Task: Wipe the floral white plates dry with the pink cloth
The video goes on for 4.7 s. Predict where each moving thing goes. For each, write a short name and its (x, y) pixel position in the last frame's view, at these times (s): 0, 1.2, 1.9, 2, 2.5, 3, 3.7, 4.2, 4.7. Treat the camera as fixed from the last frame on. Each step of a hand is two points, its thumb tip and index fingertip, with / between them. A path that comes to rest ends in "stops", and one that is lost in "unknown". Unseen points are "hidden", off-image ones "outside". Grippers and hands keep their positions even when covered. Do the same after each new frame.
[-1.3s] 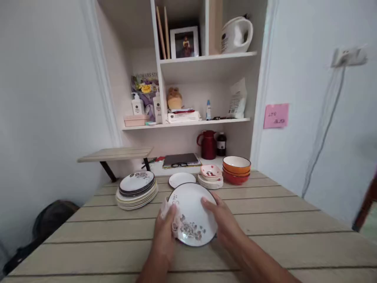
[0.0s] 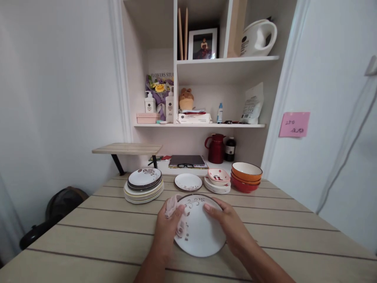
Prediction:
white floral plate with dark rim: (199, 226) (199, 210) (202, 228) (201, 227) (197, 222) (198, 213) (201, 225) (200, 210) (195, 206)
right hand: (205, 204)/(203, 200) (210, 197)/(209, 195) (205, 207)/(203, 200) (205, 205)/(203, 199) (206, 202)/(209, 196) (207, 202)/(210, 196) (205, 202)/(203, 207) (212, 196)/(207, 196) (205, 200)/(202, 196)

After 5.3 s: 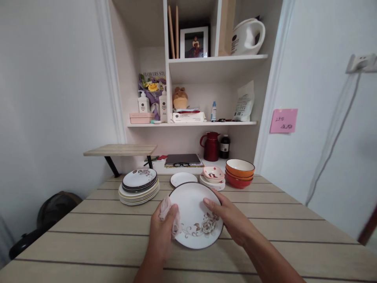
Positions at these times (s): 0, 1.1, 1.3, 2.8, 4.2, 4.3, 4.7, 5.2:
white floral plate with dark rim: (195, 215) (196, 205) (190, 204) (191, 215) (188, 203) (186, 204) (187, 212) (198, 225)
right hand: (206, 199)/(199, 188) (205, 195)/(204, 194) (198, 198)/(195, 196) (197, 195)/(193, 190) (199, 192)/(201, 188) (198, 192)/(200, 189) (197, 198)/(196, 187) (200, 201)/(197, 190)

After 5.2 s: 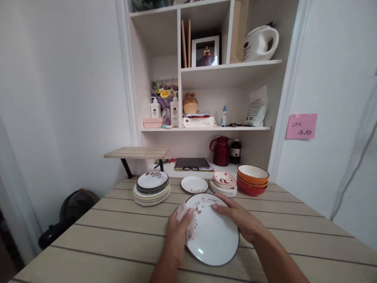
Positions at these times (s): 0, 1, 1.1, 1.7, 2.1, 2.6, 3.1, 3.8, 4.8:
white floral plate with dark rim: (211, 229) (195, 213) (194, 213) (196, 214) (205, 224) (199, 216) (199, 210) (195, 202) (201, 213)
pink cloth: (186, 219) (175, 216) (174, 217) (174, 215) (179, 215) (176, 214) (178, 216) stops
left hand: (193, 211)/(192, 206) (182, 205)/(184, 202) (181, 205)/(180, 202) (180, 205)/(177, 200) (189, 208)/(185, 202) (183, 204)/(182, 197) (185, 205)/(184, 199) (186, 207)/(182, 200) (187, 205)/(183, 196)
right hand: (213, 206)/(209, 194) (208, 200)/(209, 192) (206, 200)/(207, 193) (210, 194)/(202, 196) (207, 201)/(204, 197) (208, 197)/(209, 191) (210, 197)/(212, 191) stops

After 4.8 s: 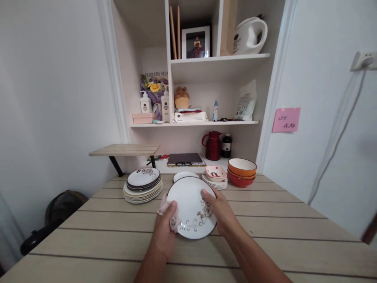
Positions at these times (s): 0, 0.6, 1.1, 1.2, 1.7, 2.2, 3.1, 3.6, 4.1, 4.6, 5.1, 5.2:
left hand: (177, 201)/(174, 192) (175, 203)/(172, 195) (177, 202)/(171, 193) (177, 202)/(171, 193) (177, 203)/(171, 193) (177, 202)/(170, 193) (177, 202)/(172, 195) (177, 202)/(172, 197) (164, 201)/(176, 203) (158, 203)/(175, 197) (180, 207)/(175, 199) (180, 209)/(175, 201)
right hand: (201, 190)/(199, 185) (213, 181)/(198, 182) (210, 182)/(194, 187) (210, 182)/(194, 187) (211, 183)/(193, 188) (211, 184)/(192, 189) (210, 184)/(192, 188) (208, 184)/(194, 186) (204, 192)/(194, 196) (208, 190)/(195, 193) (199, 197)/(198, 190) (197, 197)/(197, 189)

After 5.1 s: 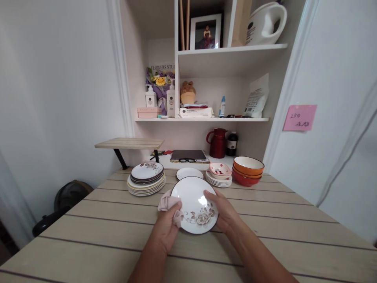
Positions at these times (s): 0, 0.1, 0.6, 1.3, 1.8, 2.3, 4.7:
right hand: (202, 192)/(202, 186) (200, 192)/(201, 184) (204, 187)/(202, 186) (214, 183)/(200, 186) (214, 182)/(198, 186) (214, 182)/(201, 186) (201, 200)/(197, 191)

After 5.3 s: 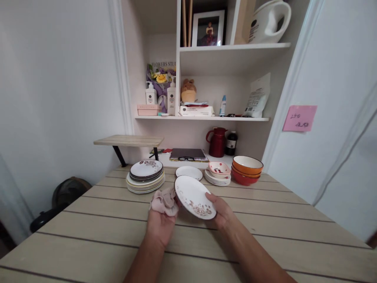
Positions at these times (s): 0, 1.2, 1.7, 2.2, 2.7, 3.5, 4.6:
white floral plate with dark rim: (195, 197) (192, 197) (229, 179) (214, 183) (201, 187) (174, 212) (195, 190)
pink cloth: (164, 202) (161, 202) (158, 206) (162, 203) (165, 202) (163, 189) (172, 204)
left hand: (165, 194)/(166, 193) (163, 192)/(166, 189) (160, 198)/(161, 195) (161, 196)/(163, 193) (167, 196)/(168, 191) (163, 194)/(172, 187) (177, 191)/(180, 187)
right hand: (202, 194)/(200, 192) (199, 193)/(193, 193) (222, 182)/(218, 174) unknown

